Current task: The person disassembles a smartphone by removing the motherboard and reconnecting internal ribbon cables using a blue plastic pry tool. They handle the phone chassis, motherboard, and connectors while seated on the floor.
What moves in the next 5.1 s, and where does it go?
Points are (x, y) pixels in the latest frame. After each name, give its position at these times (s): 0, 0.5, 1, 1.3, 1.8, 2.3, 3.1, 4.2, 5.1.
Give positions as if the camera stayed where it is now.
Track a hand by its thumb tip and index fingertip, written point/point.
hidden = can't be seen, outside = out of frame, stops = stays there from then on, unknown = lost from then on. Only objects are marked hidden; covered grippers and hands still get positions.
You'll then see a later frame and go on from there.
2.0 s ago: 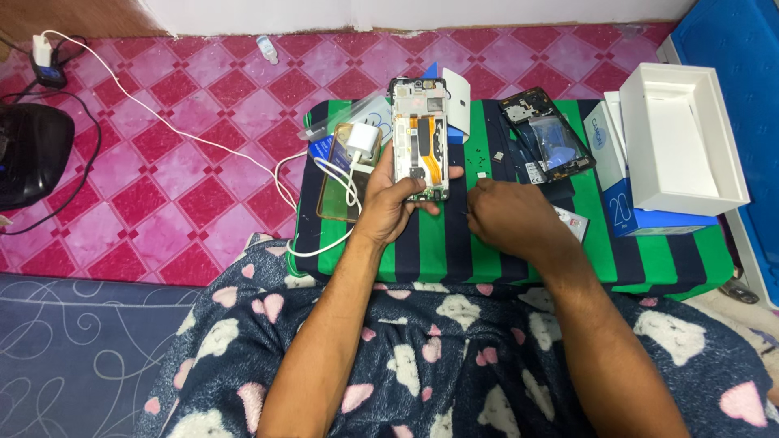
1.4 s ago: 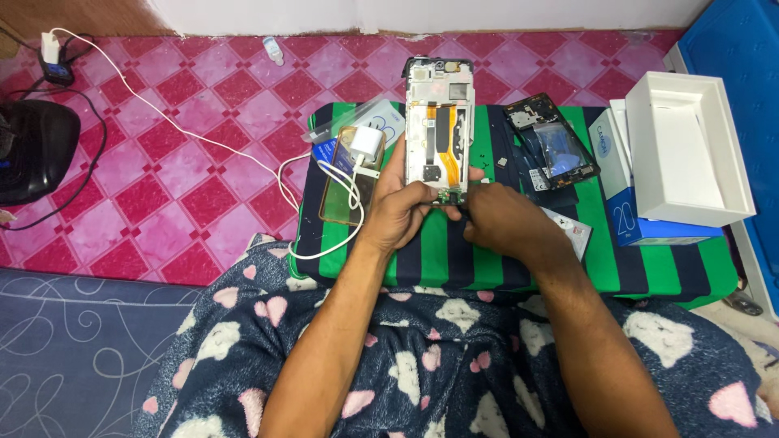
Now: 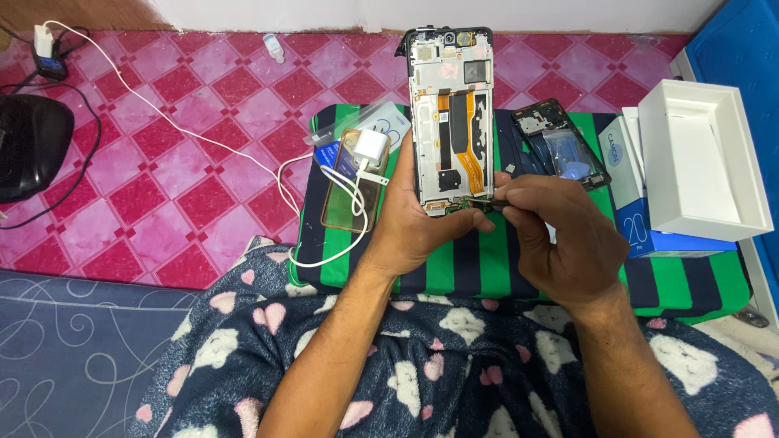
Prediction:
opened smartphone chassis: (452, 119) (453, 122) (452, 124) (451, 124) (444, 121) (452, 124) (455, 128) (456, 144) (430, 209)
small black screwdriver: (497, 202) (498, 203) (497, 204) (495, 204) (478, 205) (484, 203) (481, 207) hidden hidden
left hand: (481, 214)/(446, 115) (481, 214)/(448, 121) (481, 214)/(448, 118) (481, 212)/(448, 119) (475, 208)/(438, 116) (477, 211)/(441, 124) (482, 216)/(449, 126) (465, 213)/(452, 151) (436, 237)/(432, 206)
right hand: (503, 205)/(512, 194) (502, 206)/(512, 192) (502, 207)/(513, 194) (500, 207)/(513, 192) (480, 221)/(489, 208) (492, 209)/(496, 200) (493, 205)/(490, 196) (482, 202)/(483, 191) (451, 235)/(453, 220)

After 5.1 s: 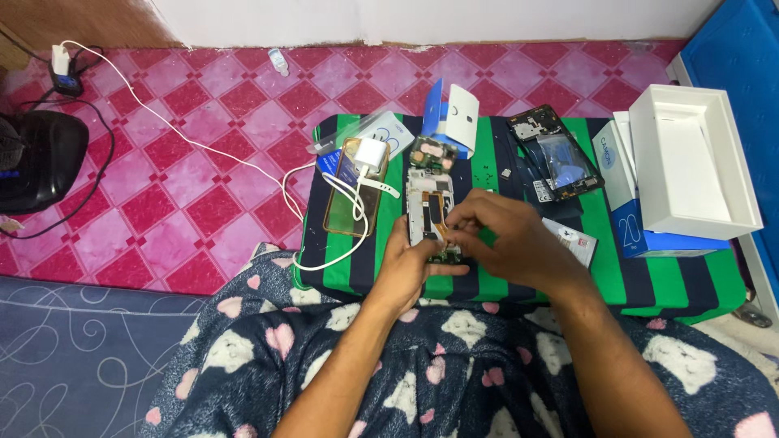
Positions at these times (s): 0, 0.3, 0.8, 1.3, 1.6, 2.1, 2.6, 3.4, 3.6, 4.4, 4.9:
left hand: (438, 241)/(433, 210) (426, 231)/(404, 207) (423, 232)/(428, 212) (443, 242)/(449, 226) (441, 242)/(449, 230) (442, 242)/(451, 230) (442, 241)/(451, 229) (442, 244)/(447, 234) (443, 244)/(449, 231) (441, 242)/(447, 234) (443, 244)/(452, 237)
right hand: (450, 237)/(452, 223) (454, 229)/(459, 215) (455, 225)/(458, 214) (442, 227)/(446, 215) (442, 228)/(443, 221) (441, 231)/(443, 223) (441, 230)/(443, 222) (440, 236)/(446, 223) (438, 233)/(451, 228) (434, 243)/(454, 227) (450, 242)/(449, 237)

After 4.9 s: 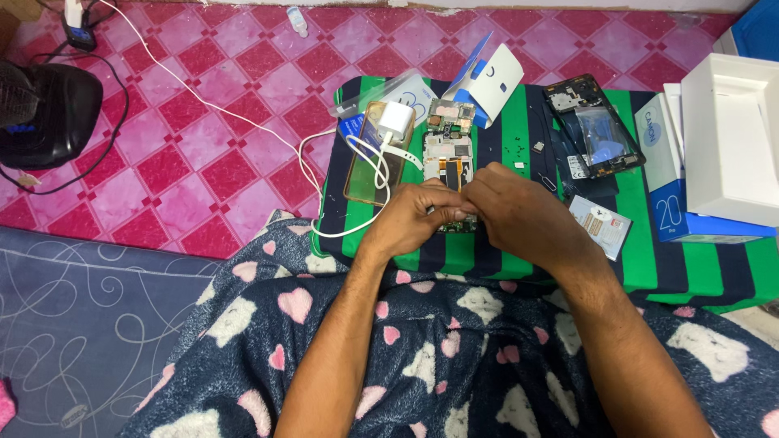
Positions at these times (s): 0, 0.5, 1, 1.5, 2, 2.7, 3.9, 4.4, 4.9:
left hand: (466, 215)/(475, 209) (468, 216)/(475, 209) (465, 215)/(468, 204) (469, 218)/(470, 202) (451, 190)/(454, 179) (454, 188)/(458, 179) (455, 186)/(459, 178) (446, 177)/(455, 174) (458, 200)/(456, 189)
right hand: (474, 212)/(474, 207) (460, 203)/(483, 204) (458, 213)/(479, 198) (473, 207)/(453, 194) (469, 222)/(468, 219) (462, 220)/(474, 220) (467, 208)/(467, 202) (473, 219)/(474, 216) (467, 198)/(481, 194)

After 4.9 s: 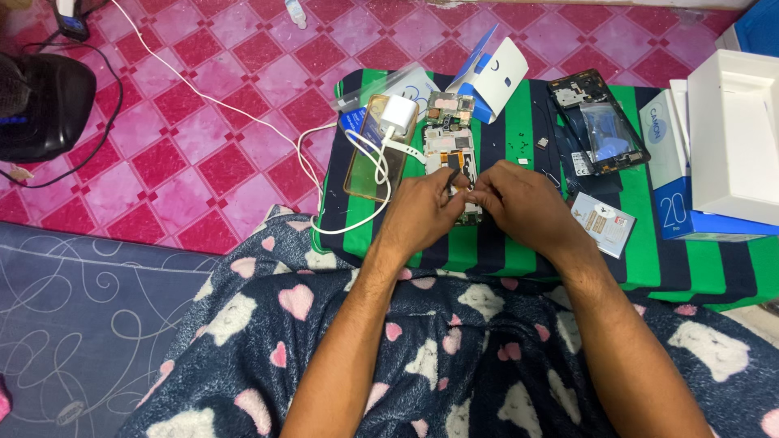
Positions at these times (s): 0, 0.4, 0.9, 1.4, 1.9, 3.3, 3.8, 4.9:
small black screwdriver: (452, 178) (457, 185) (450, 182) (450, 179) (448, 178) hidden (534, 185) (534, 185)
left hand: (461, 197)/(459, 185) (471, 198)/(463, 192) (464, 194)/(464, 187) (461, 193)/(463, 186) (460, 193)/(464, 185) (483, 202)/(484, 184) (443, 183)/(431, 170) (465, 225)/(463, 204)
right hand: (470, 195)/(484, 190) (477, 201)/(481, 194) (470, 214)/(485, 216) (464, 213)/(469, 211) (466, 212)/(459, 186) (491, 180)/(483, 173) (528, 189)/(528, 163) (485, 225)/(489, 212)

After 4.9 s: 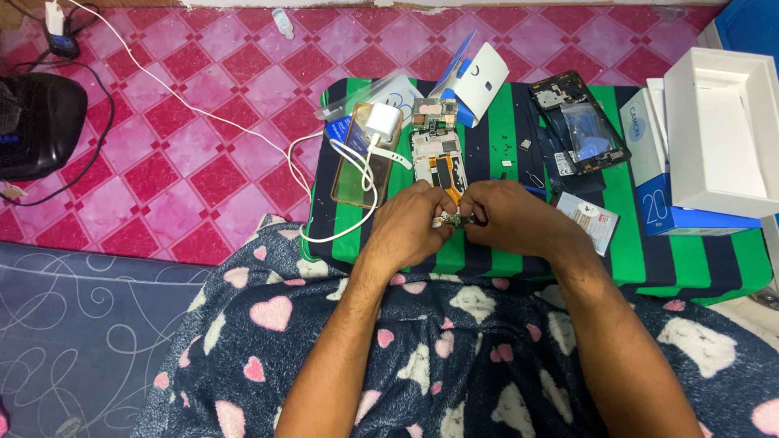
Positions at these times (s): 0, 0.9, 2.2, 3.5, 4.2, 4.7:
opened smartphone chassis: (441, 175) (440, 175) (438, 174) (440, 190) (443, 187) (443, 193)
blue plastic pry tool: (534, 190) (534, 190) (515, 183) (482, 176) (485, 174) (490, 170)
left hand: (450, 232)/(448, 211) (451, 235)/(448, 212) (470, 232)/(413, 181) (447, 220)/(394, 185) (469, 231)/(406, 196) (439, 204)/(425, 203)
right hand: (471, 230)/(474, 218) (470, 234)/(471, 218) (524, 198)/(525, 183) (486, 184)/(484, 178) (491, 187)/(490, 182) (496, 185)/(495, 179)

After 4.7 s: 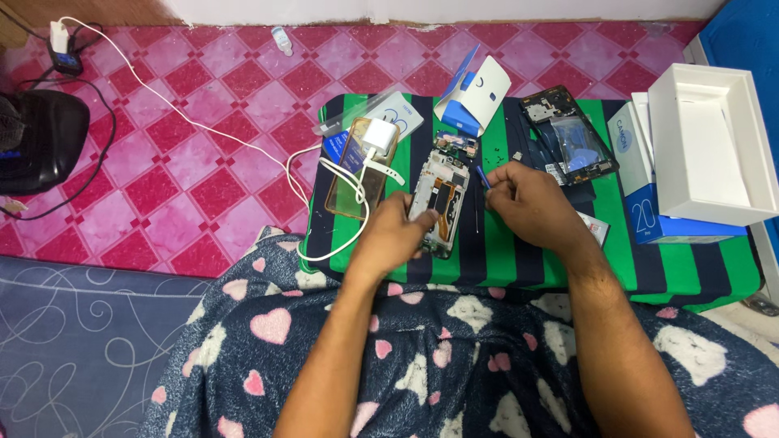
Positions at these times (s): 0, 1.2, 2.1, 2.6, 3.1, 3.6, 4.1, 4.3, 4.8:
opened smartphone chassis: (439, 203) (428, 81) (428, 100) (428, 97) (431, 103) (420, 98) (430, 89) (448, 77) (430, 15)
blue plastic pry tool: (484, 180) (577, 167) (540, 192) (553, 186) (549, 193) (538, 200) (540, 197) (537, 194) (542, 162)
left hand: (436, 214)/(422, 213) (364, 64)/(461, 42) (361, 87)/(441, 54) (357, 90)/(440, 54) (360, 92)/(445, 58) (351, 90)/(432, 54) (381, 87)/(450, 63) (393, 81)/(462, 57) (370, 22)/outside
right hand: (491, 195)/(490, 189) (554, 182)/(563, 166) (524, 194)/(549, 178) (540, 191)/(565, 168) (536, 195)/(562, 172) (526, 201)/(548, 181) (533, 197)/(551, 176) (527, 185)/(543, 174) (540, 163)/(555, 152)

